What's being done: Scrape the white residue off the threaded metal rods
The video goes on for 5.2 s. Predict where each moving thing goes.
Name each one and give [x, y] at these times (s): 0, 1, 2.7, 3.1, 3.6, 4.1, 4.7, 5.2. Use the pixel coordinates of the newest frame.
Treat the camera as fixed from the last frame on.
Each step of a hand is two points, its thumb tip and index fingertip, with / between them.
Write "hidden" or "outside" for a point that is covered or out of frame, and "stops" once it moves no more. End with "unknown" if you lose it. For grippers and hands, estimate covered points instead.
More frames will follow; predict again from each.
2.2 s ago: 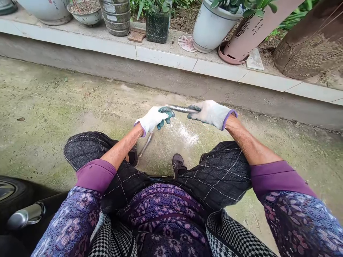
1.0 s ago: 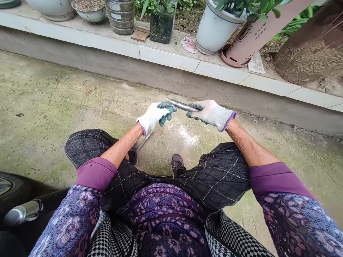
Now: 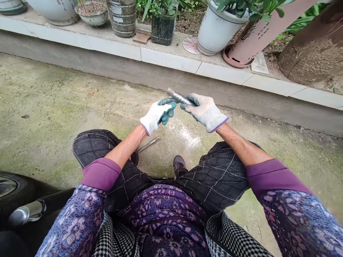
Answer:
metal rod with shiny threaded band: [189, 104] [192, 116] [192, 116] [191, 111] [191, 128] [193, 116] [193, 121] [192, 116]
left hand: [174, 106]/[177, 107] [177, 121]/[178, 122] [175, 120]/[178, 121] [176, 119]/[179, 120] [171, 126]/[174, 128] [174, 122]/[175, 123] [173, 122]/[176, 122] [174, 121]/[178, 121]
right hand: [184, 106]/[184, 103] [187, 122]/[188, 122] [187, 123]/[189, 122] [185, 117]/[184, 115] [188, 134]/[188, 134] [187, 121]/[188, 121] [186, 126]/[185, 125] [188, 120]/[188, 119]

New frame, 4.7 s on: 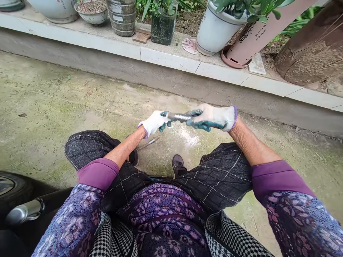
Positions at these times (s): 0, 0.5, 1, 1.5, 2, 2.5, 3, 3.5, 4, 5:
metal rod with shiny threaded band: [192, 119] [191, 114] [192, 119] [192, 116] [192, 113] [189, 112] [187, 110] [186, 108] [183, 100] [184, 109]
slender gray metal rod: [148, 143] [145, 143] [145, 145] [147, 140] [148, 146] [143, 141] [147, 144] [144, 139] [149, 145] [156, 126]
left hand: [172, 121]/[176, 121] [173, 119]/[177, 119] [169, 121]/[173, 121] [172, 119]/[175, 120] [172, 119]/[176, 120] [171, 119]/[173, 119] [171, 106]/[172, 107] [171, 101]/[170, 103] [170, 94]/[168, 99] [165, 100]/[168, 101]

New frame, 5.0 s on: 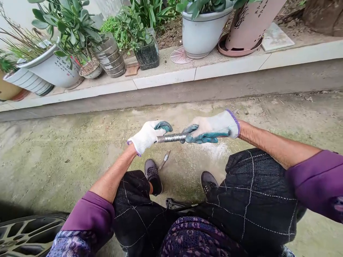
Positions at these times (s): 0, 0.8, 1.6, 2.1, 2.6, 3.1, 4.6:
metal rod with shiny threaded band: [189, 136] [190, 115] [191, 118] [191, 119] [192, 117] [193, 115] [197, 122]
slender gray metal rod: [163, 162] [167, 166] [162, 151] [159, 151] [161, 152] [159, 150] [167, 148]
left hand: [165, 131]/[170, 130] [168, 116]/[170, 116] [174, 135]/[177, 133] [175, 126]/[178, 124] [175, 133]/[178, 133] [176, 126]/[181, 125] [182, 133]/[183, 135]
right hand: [186, 142]/[185, 143] [183, 117]/[183, 119] unknown

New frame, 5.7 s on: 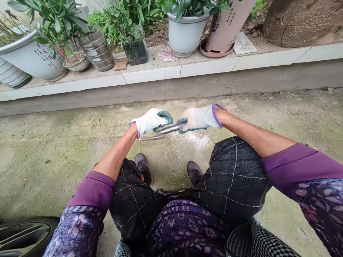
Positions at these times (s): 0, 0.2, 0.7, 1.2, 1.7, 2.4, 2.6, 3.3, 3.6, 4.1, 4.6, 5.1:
metal rod with shiny threaded band: [180, 126] [181, 117] [182, 106] [183, 101] [184, 122] [180, 111] [182, 119] [175, 102] [165, 104] [143, 119] [137, 120] [127, 124]
slender gray metal rod: [151, 138] [152, 139] [152, 138] [153, 138] [154, 138] [152, 139] [152, 139] [153, 140] [150, 140] [150, 142] [147, 144] [147, 146]
left hand: [165, 124]/[171, 124] [167, 120]/[172, 119] [170, 117]/[174, 115] [166, 118]/[171, 116] [168, 123]/[171, 123] [167, 116]/[170, 118] [166, 119]/[171, 119] [166, 108]/[167, 108] [155, 99]/[157, 102] [150, 106]/[155, 108] [144, 106]/[152, 111] [134, 112]/[141, 113]
right hand: [182, 131]/[185, 131] [180, 124]/[182, 124] [180, 112]/[182, 112] [175, 107]/[178, 107] [185, 128]/[188, 127] [174, 118]/[174, 117] [177, 127]/[178, 126] [172, 108]/[173, 109] [158, 103]/[159, 106] [160, 104]/[155, 101] [155, 122]/[152, 118] [149, 127]/[145, 128]

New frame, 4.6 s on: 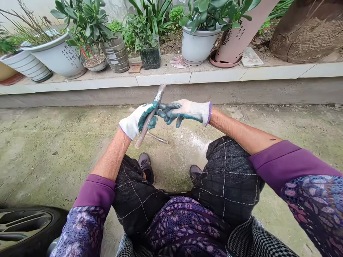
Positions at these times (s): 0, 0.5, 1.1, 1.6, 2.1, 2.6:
metal rod with shiny threaded band: [151, 116] [141, 118] [150, 128] [163, 138] [150, 133] [132, 126]
slender gray metal rod: [158, 138] [158, 140] [157, 143] [164, 146] [164, 145] [163, 143]
left hand: [159, 103]/[165, 109] [150, 108]/[154, 110] [153, 134]/[152, 135] [163, 145]/[162, 145] unknown
right hand: [167, 119]/[164, 115] [161, 123]/[157, 124] [165, 135]/[164, 139] [171, 123]/[168, 127] unknown

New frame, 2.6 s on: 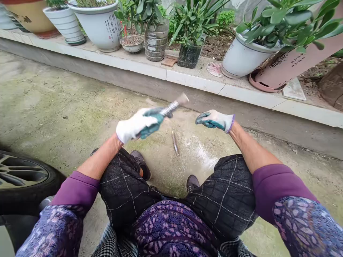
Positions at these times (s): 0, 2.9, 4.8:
metal rod with shiny threaded band: [159, 117] [183, 116] [182, 125]
slender gray metal rod: [175, 143] [186, 135] [186, 138]
left hand: [161, 121]/[167, 119] [182, 123]/[179, 125] [180, 128]/[178, 127]
right hand: [198, 123]/[197, 124] [192, 127]/[190, 129] [196, 122]/[192, 125]

